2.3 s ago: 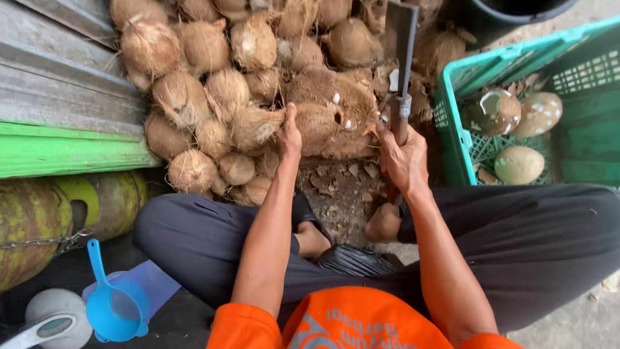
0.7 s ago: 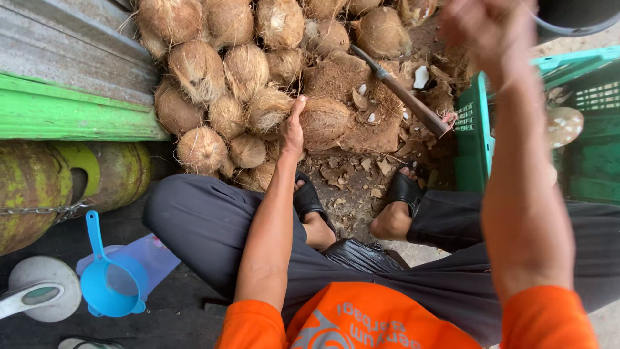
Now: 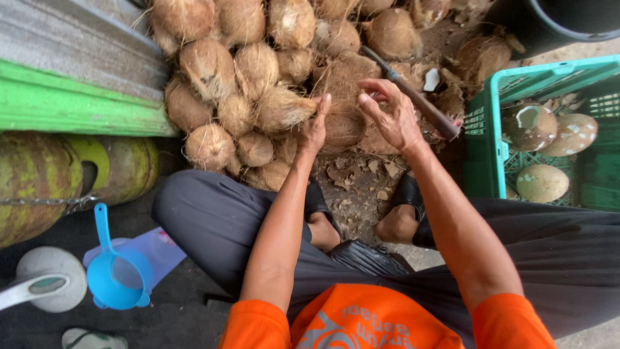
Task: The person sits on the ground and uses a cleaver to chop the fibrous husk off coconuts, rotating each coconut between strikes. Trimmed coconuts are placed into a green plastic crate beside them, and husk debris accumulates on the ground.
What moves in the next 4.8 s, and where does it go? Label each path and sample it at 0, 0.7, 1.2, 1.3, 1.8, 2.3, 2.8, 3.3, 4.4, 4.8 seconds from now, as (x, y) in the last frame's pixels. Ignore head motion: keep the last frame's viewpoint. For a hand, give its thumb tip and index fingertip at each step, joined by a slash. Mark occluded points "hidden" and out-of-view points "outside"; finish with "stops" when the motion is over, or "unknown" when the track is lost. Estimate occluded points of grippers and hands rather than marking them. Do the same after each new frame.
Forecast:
cleaver with wooden handle: (402, 85) (402, 85) (402, 85) (402, 85) (402, 85) (402, 85) (422, 103) (437, 135) (432, 130) (403, 133)
brown coconut: (337, 126) (330, 126) (349, 119) (350, 120) (343, 117) (339, 123) (323, 114) (328, 108) stops
tuft of coconut husk fibre: hidden (329, 90) (384, 75) (389, 81) (369, 204) hidden hidden hidden hidden hidden
left hand: (315, 100)/(319, 89) (321, 110)/(330, 110) (342, 98)/(337, 94) (345, 99)/(342, 101) (339, 87)/(336, 104) (350, 146)/(336, 90) (332, 128)/(307, 93) (342, 122)/(311, 84) (326, 78)/(323, 91) (327, 80)/(322, 92)
right hand: (362, 100)/(362, 89) (337, 106)/(332, 115) (386, 91)/(371, 96) (392, 95)/(376, 100) (381, 214)/(382, 214) (410, 74)/(432, 36) (409, 127)/(418, 117) (418, 139)/(429, 140) (390, 146)/(396, 162) (370, 153)/(373, 166)

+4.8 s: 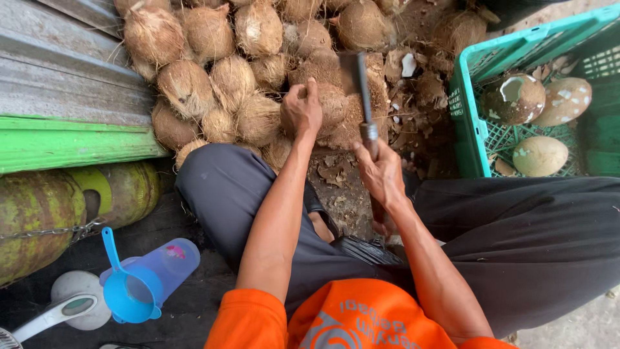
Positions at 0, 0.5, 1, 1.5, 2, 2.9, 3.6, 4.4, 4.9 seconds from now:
cleaver with wooden handle: (368, 126) (387, 111) (367, 127) (361, 126) (354, 133) (365, 134) (400, 122) (389, 123) (370, 133)
left hand: (310, 80)/(309, 92) (312, 79)/(308, 91) (312, 77)/(308, 92) (313, 83)/(306, 96) (309, 87)/(303, 100) (320, 97)/(300, 95) (310, 79)/(307, 89) (308, 79)/(307, 89) (315, 80)/(313, 94)
right hand: (358, 146)/(363, 159) (366, 139)/(370, 154) (357, 139)/(358, 148) (351, 142)/(360, 151) (348, 146)/(359, 153) (356, 147)/(364, 157) (372, 138)/(373, 152) (366, 138)/(369, 151) (361, 151)/(369, 160)

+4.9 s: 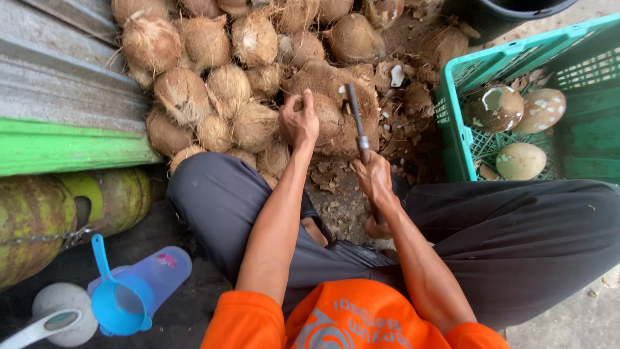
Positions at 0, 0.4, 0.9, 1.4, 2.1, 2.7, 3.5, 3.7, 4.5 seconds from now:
cleaver with wooden handle: (362, 140) (357, 143) (351, 146) (351, 147) (372, 138) (353, 140) (359, 142) (356, 143) (373, 133)
left hand: (308, 90)/(305, 103) (306, 96)/(303, 99) (298, 95)/(292, 95) (295, 94)/(298, 102) (293, 92)/(296, 99) (295, 92)/(297, 99) (307, 96)/(300, 98) (313, 96)/(298, 96) (309, 92)/(307, 95)
right hand: (353, 159)/(361, 167) (344, 156)/(358, 172) (340, 161)/(350, 175) (340, 161)/(345, 173) (351, 149)/(355, 168) (341, 156)/(344, 168) (347, 152)/(353, 161) (343, 159)/(352, 173) (356, 152)/(354, 159)

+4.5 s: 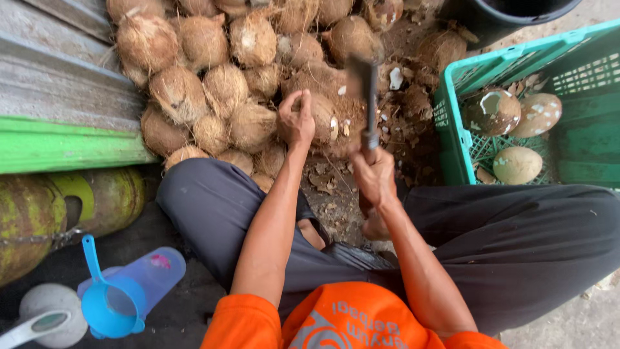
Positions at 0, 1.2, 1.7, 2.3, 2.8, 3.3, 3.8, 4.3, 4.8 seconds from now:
cleaver with wooden handle: (370, 136) (349, 151) (347, 146) (352, 147) (348, 150) (375, 126) (379, 126) (386, 131) (355, 134)
left hand: (307, 93)/(304, 96) (295, 102)/(291, 102) (305, 105)/(288, 98) (301, 101)/(287, 102) (299, 99)/(284, 103) (310, 113)/(288, 104) (293, 91)/(294, 104) stops
right hand: (353, 154)/(352, 162) (339, 166)/(349, 179) (337, 161)/(344, 169) (346, 165)/(356, 176) (340, 168)/(349, 180) (363, 145)/(366, 150) (357, 151)/(365, 168) (358, 143)/(357, 161) (343, 152)/(344, 157)

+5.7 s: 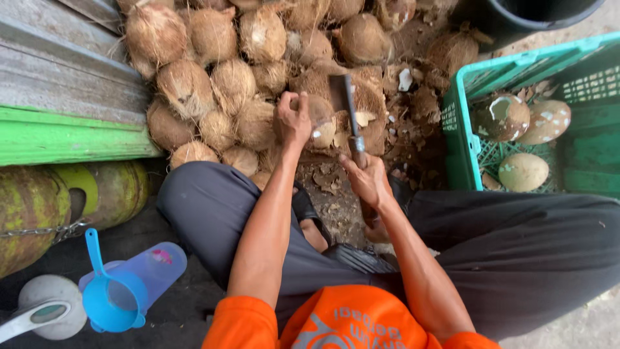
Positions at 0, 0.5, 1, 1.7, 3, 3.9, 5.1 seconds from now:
left hand: (304, 90)/(300, 102) (300, 90)/(299, 102) (303, 96)/(299, 103) (320, 105)/(295, 103) (299, 99)/(294, 104) stops

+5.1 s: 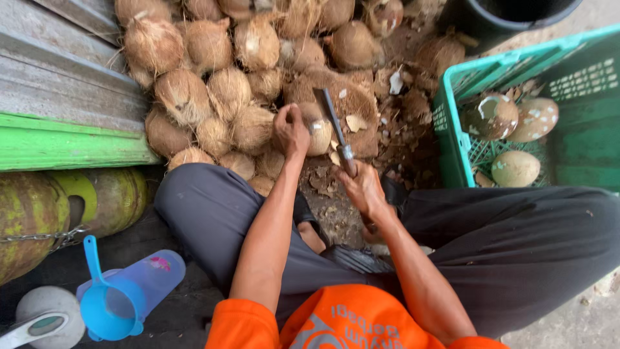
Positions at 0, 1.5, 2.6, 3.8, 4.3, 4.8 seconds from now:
cleaver with wooden handle: (344, 149) (370, 133) (341, 149) (354, 142) (337, 149) (335, 148)
right hand: (334, 169)/(347, 182) (355, 158)/(354, 167) (333, 165)/(341, 178) (339, 157)/(343, 170) (329, 164)/(339, 178) (330, 165)/(339, 177)

